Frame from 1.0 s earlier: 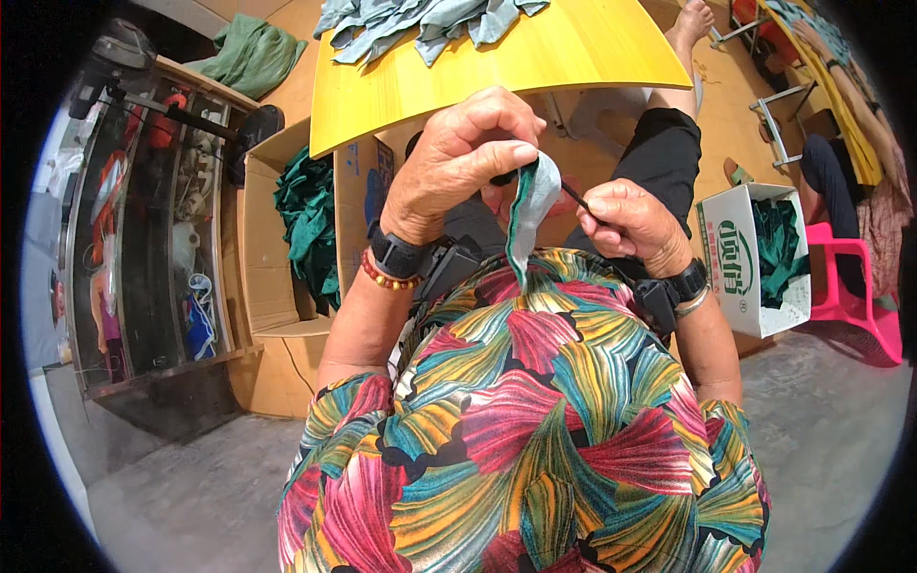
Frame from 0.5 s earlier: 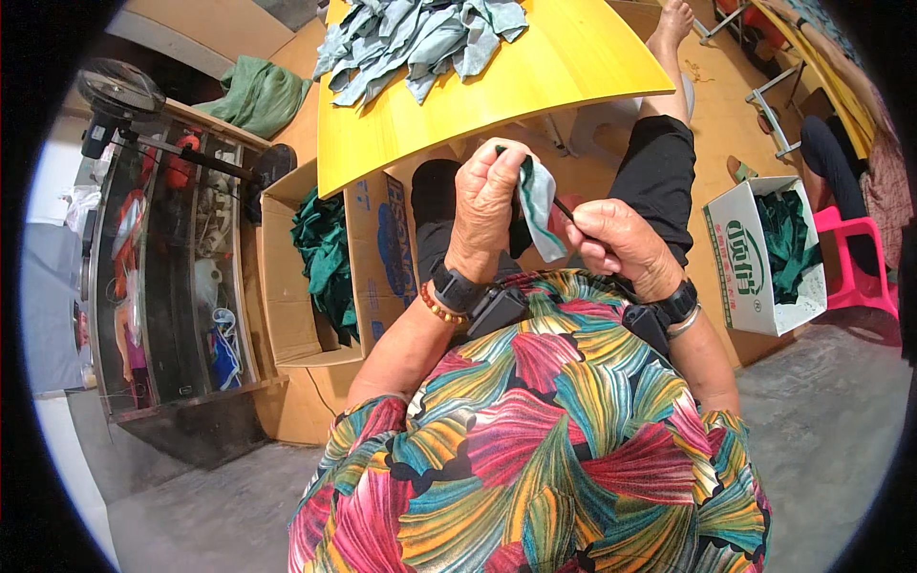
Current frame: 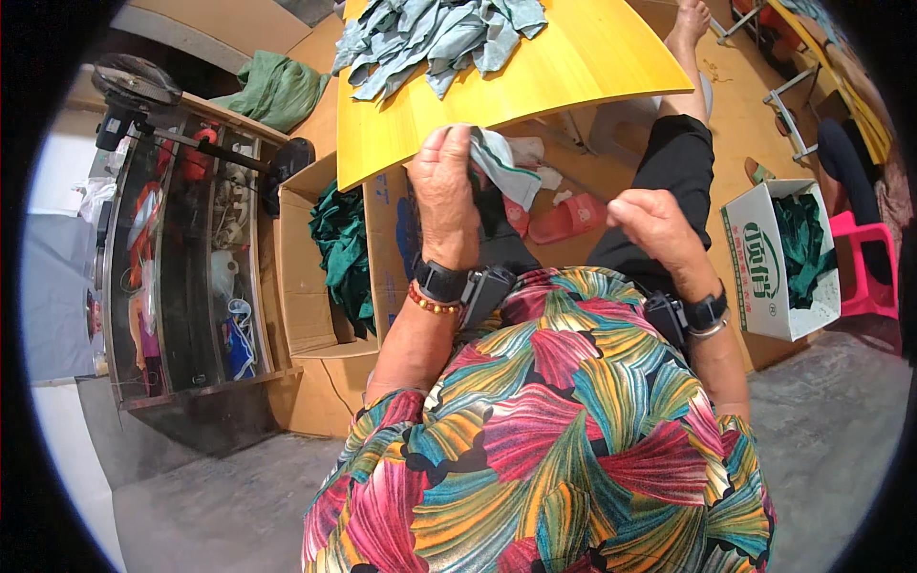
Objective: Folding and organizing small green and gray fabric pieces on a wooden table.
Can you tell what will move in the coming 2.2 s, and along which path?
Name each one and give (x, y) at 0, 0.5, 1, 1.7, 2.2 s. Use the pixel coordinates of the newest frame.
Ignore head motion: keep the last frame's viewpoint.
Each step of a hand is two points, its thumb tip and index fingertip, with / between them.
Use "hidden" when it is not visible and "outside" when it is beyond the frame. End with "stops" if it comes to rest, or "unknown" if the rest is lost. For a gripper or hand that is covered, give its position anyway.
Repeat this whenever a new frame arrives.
green and gray fabric piece: (500, 163) (522, 161) (529, 176) (525, 160) (509, 174)
thin black stick: (574, 192) (564, 176) (559, 181) (549, 174) (572, 202)
left hand: (470, 130)/(486, 135) (483, 144)/(494, 144) (495, 153)/(507, 155) (491, 140)/(506, 128) (478, 143)/(497, 137)
right hand: (615, 205)/(615, 228) (612, 201)/(618, 210) (614, 203)/(624, 213) (581, 200)/(581, 230) (606, 211)/(612, 232)

